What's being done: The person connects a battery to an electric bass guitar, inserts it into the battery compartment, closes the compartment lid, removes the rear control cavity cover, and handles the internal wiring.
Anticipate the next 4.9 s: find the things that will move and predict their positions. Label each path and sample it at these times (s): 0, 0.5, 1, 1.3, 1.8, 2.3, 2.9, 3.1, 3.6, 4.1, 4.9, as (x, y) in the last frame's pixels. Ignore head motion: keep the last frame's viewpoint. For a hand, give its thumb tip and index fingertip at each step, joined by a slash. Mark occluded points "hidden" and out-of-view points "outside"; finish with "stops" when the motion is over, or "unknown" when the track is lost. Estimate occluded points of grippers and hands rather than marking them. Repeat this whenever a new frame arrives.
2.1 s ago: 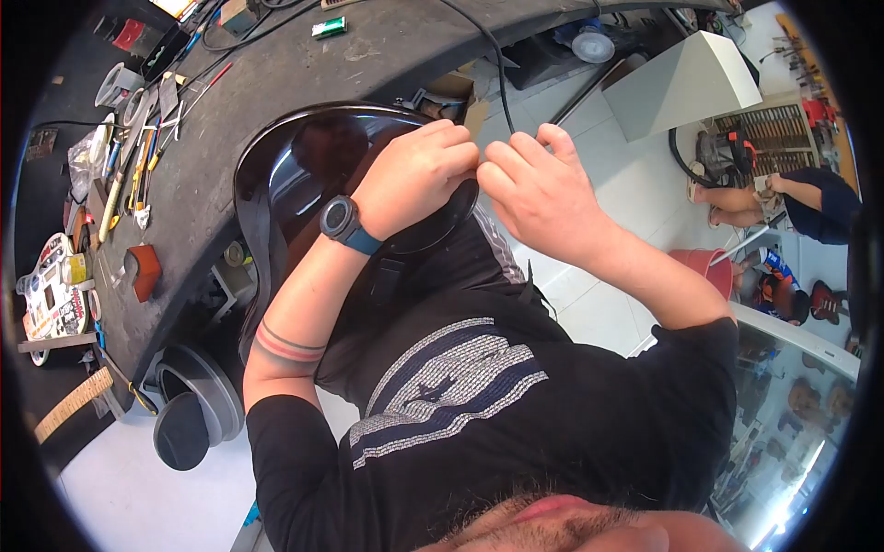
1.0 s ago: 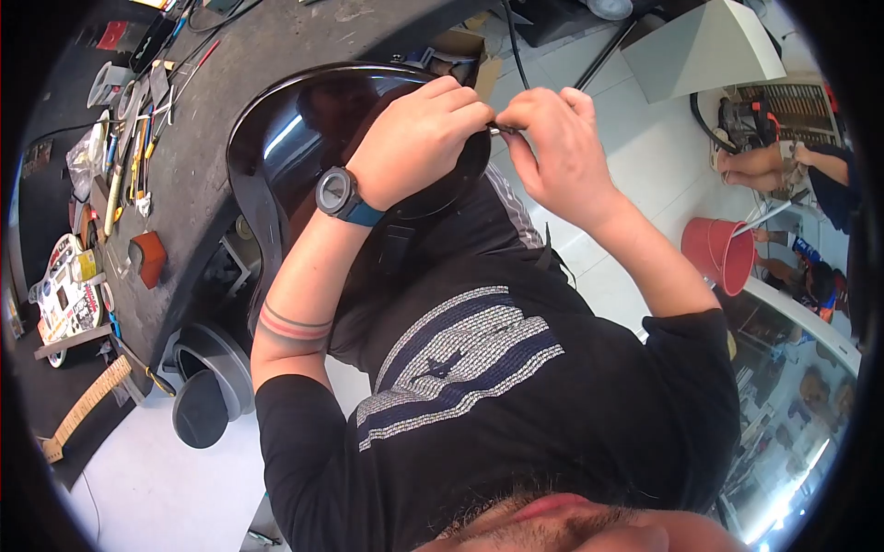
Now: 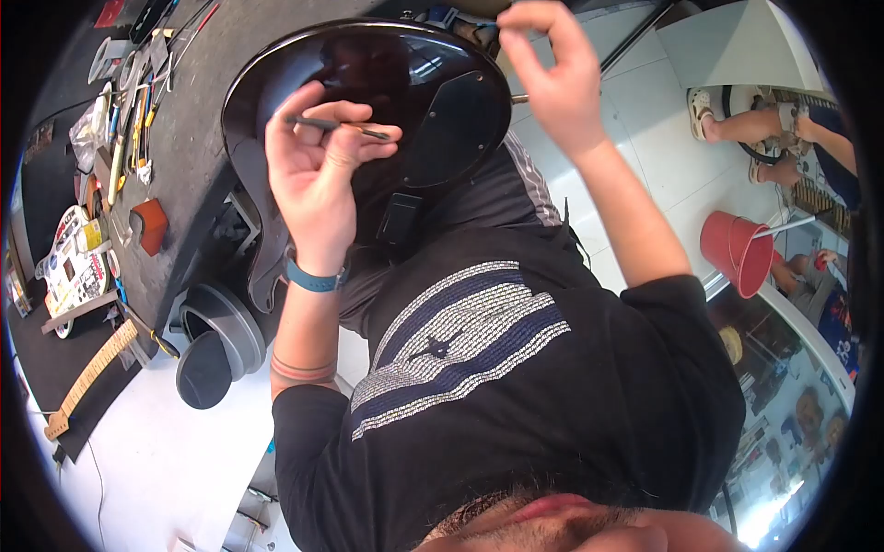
small dark screwdriver: (338, 128) hidden hidden hidden hidden hidden hidden (446, 145) hidden hidden (433, 139)

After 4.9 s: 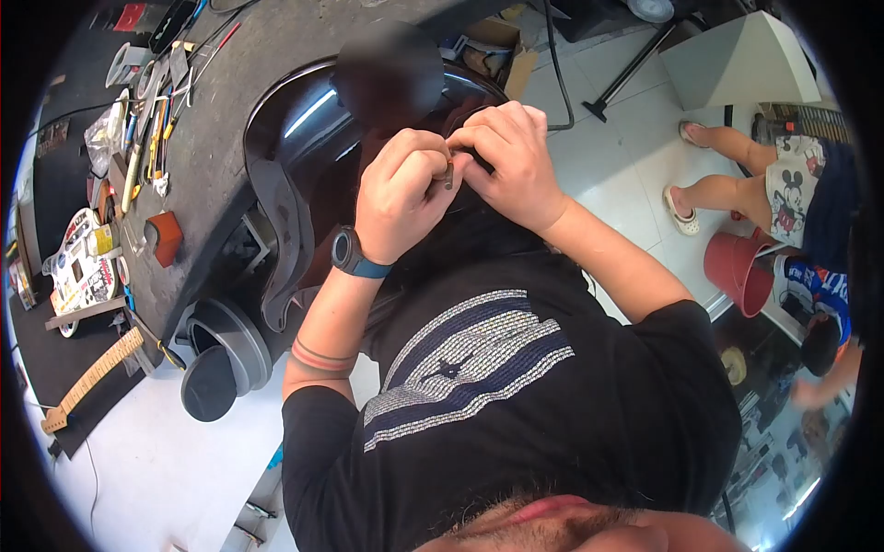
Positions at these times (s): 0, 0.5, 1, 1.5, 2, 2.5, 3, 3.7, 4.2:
small dark screwdriver: (449, 171) (371, 179) hidden hidden hidden hidden hidden hidden hidden
left hand: (466, 162)/(440, 169) (380, 187)/(350, 154) unknown
right hand: (454, 161)/(456, 146) (479, 20)/(490, 17) unknown

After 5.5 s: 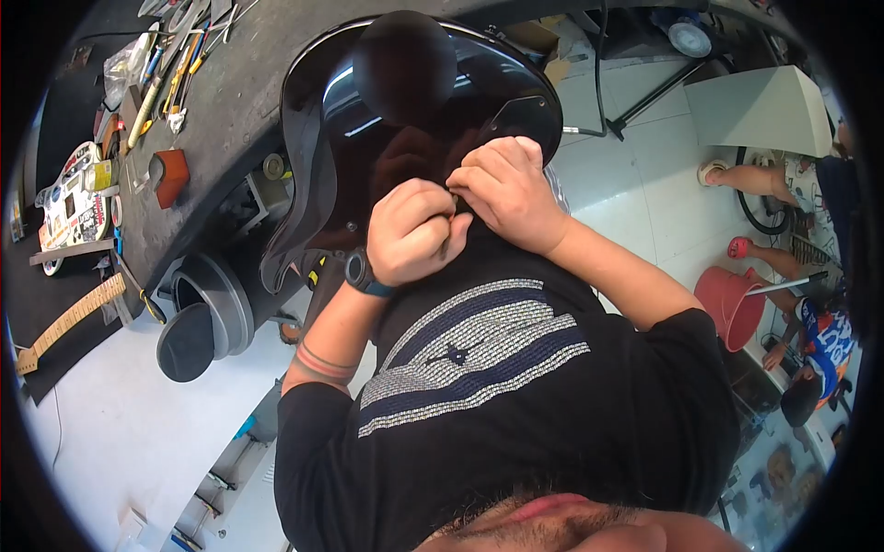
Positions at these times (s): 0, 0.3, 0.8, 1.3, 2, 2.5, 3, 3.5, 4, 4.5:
small dark screwdriver: (453, 204) (406, 160) (502, 171) (525, 166) (560, 178) (556, 185) (552, 191) (550, 186) (548, 180) hidden
left hand: (463, 208)/(437, 227) (415, 168)/(377, 141) (503, 174)/(512, 169) (525, 172)/(534, 161) (531, 192)/(549, 184) (537, 196)/(547, 186) (533, 191)/(537, 185) (536, 194)/(539, 184) (547, 191)/(540, 183) (531, 190)/(533, 183)
right hand: (462, 194)/(457, 181) (536, 8)/outside (572, 68)/(570, 58) (572, 153)/(571, 135) (550, 196)/(574, 210) (563, 216)/(567, 214) (558, 206)/(575, 205) (555, 210)/(563, 207) (548, 194)/(565, 201) (559, 195)/(581, 204)

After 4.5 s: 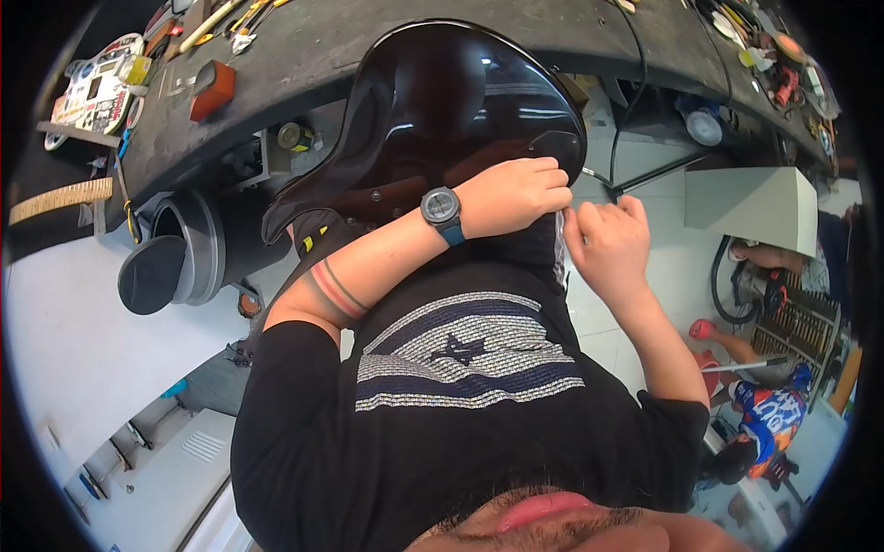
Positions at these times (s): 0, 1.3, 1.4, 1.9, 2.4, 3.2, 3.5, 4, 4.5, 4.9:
dark glossy bass guitar: (445, 131) (445, 131) (445, 131) (445, 131) (445, 131) (445, 131) (445, 131) (458, 132) (466, 143) (466, 143)
small dark screwdriver: hidden (562, 199) (560, 196) outside hidden hidden hidden hidden hidden hidden
black control cavity cover: (552, 148) (552, 148) (552, 148) (552, 148) (552, 148) (540, 170) (444, 70) (380, 34) stops
left hand: (546, 208)/(551, 202) (550, 195)/(560, 193) (553, 191)/(558, 189) outside outside (504, 196)/(520, 162) (433, 69)/(430, 38) (286, 24)/(274, 11) (307, 217)/(301, 217) (330, 226)/(326, 220)
right hand: (570, 218)/(588, 228) (547, 203)/(559, 187) (545, 200)/(556, 188) (629, 117)/(637, 116) (608, 79)/(618, 69) (562, 176)/(570, 160) (647, 132)/(631, 118) (587, 137)/(581, 126) (561, 165)/(549, 151) (577, 177)/(568, 162)

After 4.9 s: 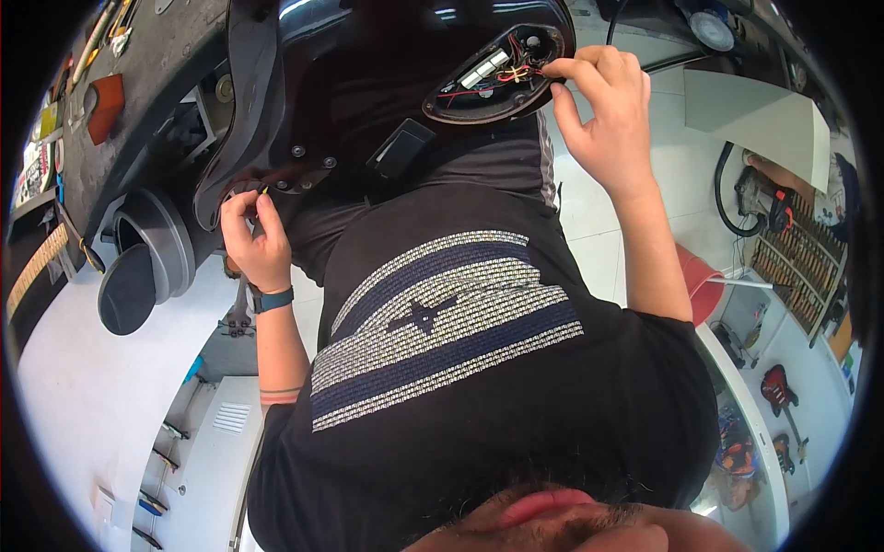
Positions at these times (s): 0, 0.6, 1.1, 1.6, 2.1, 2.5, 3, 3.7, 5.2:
dark glossy bass guitar: (380, 62) (380, 62) (380, 62) (380, 62) (380, 62) (380, 62) (434, 82) (432, 97) (412, 112)
left hand: (262, 197)/(255, 193) (320, 178)/(318, 175) (492, 98)/(506, 88) (496, 78)/(506, 76) (502, 78)/(509, 75) (483, 95)/(492, 92) (427, 62)/(435, 52) (427, 63)/(441, 58) (294, 69)/(285, 57)
right hand: (563, 84)/(548, 66) (541, 75)/(550, 70) (549, 86)/(557, 86) (534, 91)/(547, 79) (545, 93)/(559, 94) (571, 16)/(561, 23) outside outside outside

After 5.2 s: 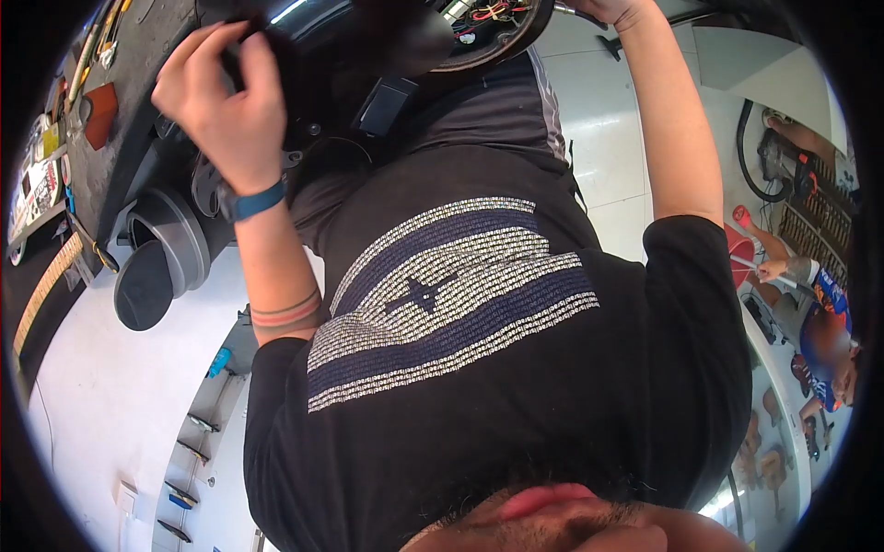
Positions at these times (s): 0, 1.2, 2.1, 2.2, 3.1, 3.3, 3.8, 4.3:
dark glossy bass guitar: (366, 48) (381, 43) (451, 78) (445, 80) (440, 81) (437, 81) (431, 66) (426, 73)
black battery compartment lid: (385, 106) (385, 106) (385, 106) (385, 106) (385, 106) (385, 106) (385, 106) (437, 93)
left hand: (258, 39)/(246, 29) (325, 191)/(295, 188) (363, 192)/(345, 163) (361, 190)/(342, 161) (358, 187)/(342, 152) (358, 185)/(339, 152) (408, 165)/(399, 128) (429, 132)/(410, 115)
right hand: outside outside (588, 1)/(583, 4) (571, 18)/outside (531, 97)/(516, 85) (526, 92)/(510, 85) (516, 88)/(505, 79) (517, 91)/(517, 81)

